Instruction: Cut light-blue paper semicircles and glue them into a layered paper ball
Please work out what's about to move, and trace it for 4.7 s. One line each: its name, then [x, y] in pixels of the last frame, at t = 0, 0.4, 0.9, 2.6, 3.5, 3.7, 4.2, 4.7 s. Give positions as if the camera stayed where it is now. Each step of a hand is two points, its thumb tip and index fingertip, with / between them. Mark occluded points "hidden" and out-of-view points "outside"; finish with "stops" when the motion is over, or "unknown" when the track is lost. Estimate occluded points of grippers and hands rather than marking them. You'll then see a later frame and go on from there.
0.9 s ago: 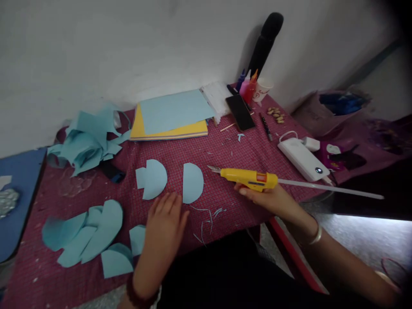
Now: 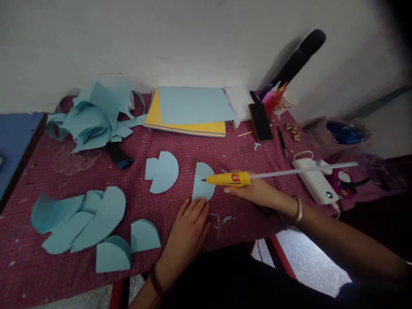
left hand: [207, 220]/[210, 206] [209, 221]/[211, 206] [209, 221]/[211, 207] [207, 220]/[211, 206] [252, 221]/[255, 202] [274, 210]/[273, 198] [257, 207]/[260, 202] [243, 223]/[248, 208]

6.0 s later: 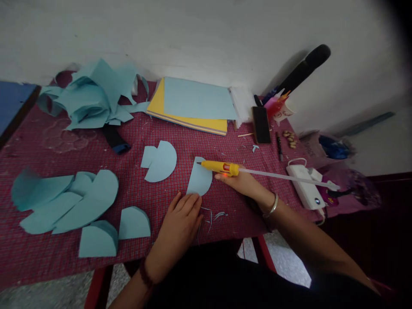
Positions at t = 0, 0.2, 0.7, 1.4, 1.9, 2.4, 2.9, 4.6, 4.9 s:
yellow hot glue gun: [224, 167] [227, 170] [229, 182] [226, 185] [227, 187] [230, 182] [222, 190] [222, 173] [221, 170]
right hand: [215, 176]/[215, 172] [215, 178]/[215, 174] [218, 191]/[215, 185] [215, 198]/[212, 189] [215, 199]/[212, 189] [217, 192]/[211, 181] [213, 201]/[212, 193] [213, 180]/[211, 177] unknown

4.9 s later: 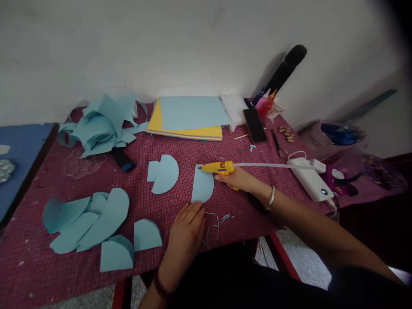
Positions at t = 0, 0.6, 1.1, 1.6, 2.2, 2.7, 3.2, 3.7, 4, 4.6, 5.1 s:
yellow hot glue gun: [221, 174] [219, 167] [221, 189] [222, 196] [224, 187] [223, 189] [217, 180] [221, 175] [223, 174] [222, 184] [223, 180]

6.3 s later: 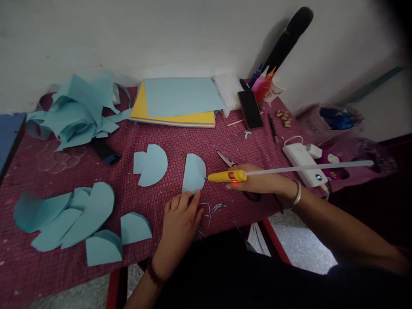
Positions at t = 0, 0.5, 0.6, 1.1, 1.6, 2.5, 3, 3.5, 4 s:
yellow hot glue gun: [231, 176] [230, 172] [231, 173] [231, 168] [230, 167] [230, 165] [229, 169] [228, 185] [227, 190]
left hand: [199, 207]/[199, 192] [199, 208]/[199, 192] [199, 208]/[199, 192] [199, 207]/[199, 192] [199, 207]/[199, 192] [199, 207]/[199, 192] [196, 206]/[197, 196] [194, 207]/[196, 201] [194, 206]/[196, 201]
right hand: [226, 186]/[225, 184] [222, 182]/[225, 179] [222, 182]/[226, 179] [221, 177]/[226, 175] [222, 177]/[223, 173] [224, 177]/[222, 174] [222, 182]/[222, 178] [223, 196]/[227, 193] [220, 200]/[228, 198]

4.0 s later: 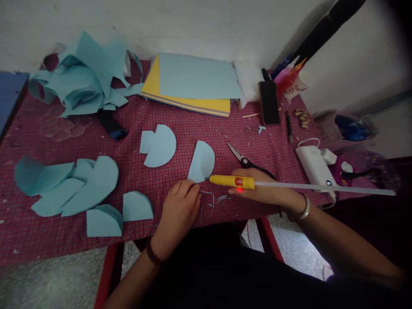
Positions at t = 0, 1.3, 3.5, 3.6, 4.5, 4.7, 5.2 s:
yellow hot glue gun: [237, 181] [229, 146] [270, 155] stops
light-blue paper semicircle: [162, 147] [162, 147] [163, 142] [161, 138] [204, 160] stops
left hand: [197, 193]/[200, 189] [201, 194]/[198, 179] [155, 157]/[159, 159] [156, 155]/[156, 157] [179, 171]/[180, 174] [179, 172]/[180, 175] [188, 176]/[183, 178]
right hand: [226, 191]/[234, 189] [219, 154]/[219, 152] unknown

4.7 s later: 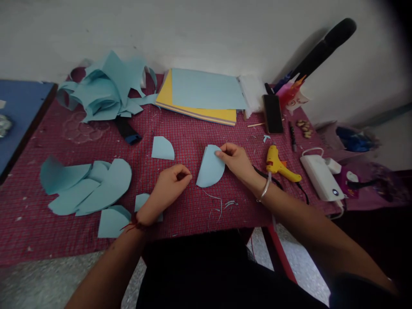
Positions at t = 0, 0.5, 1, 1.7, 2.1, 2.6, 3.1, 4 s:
light-blue paper semicircle: [211, 167] [211, 167] [211, 167] [210, 168] [210, 168] [209, 167] [208, 171] [230, 202]
left hand: [190, 176]/[191, 179] [197, 180]/[192, 182] [195, 181]/[193, 184] [196, 182]/[199, 169] [196, 182]/[200, 168] [198, 182]/[203, 176] [201, 191]/[202, 182] [208, 223]/[228, 211]
right hand: [216, 152]/[221, 156] [215, 153]/[220, 157] [216, 153]/[219, 154] [216, 153]/[217, 155] [215, 153]/[216, 155] [213, 158]/[210, 148] [203, 173]/[199, 150] [242, 221]/[225, 203]

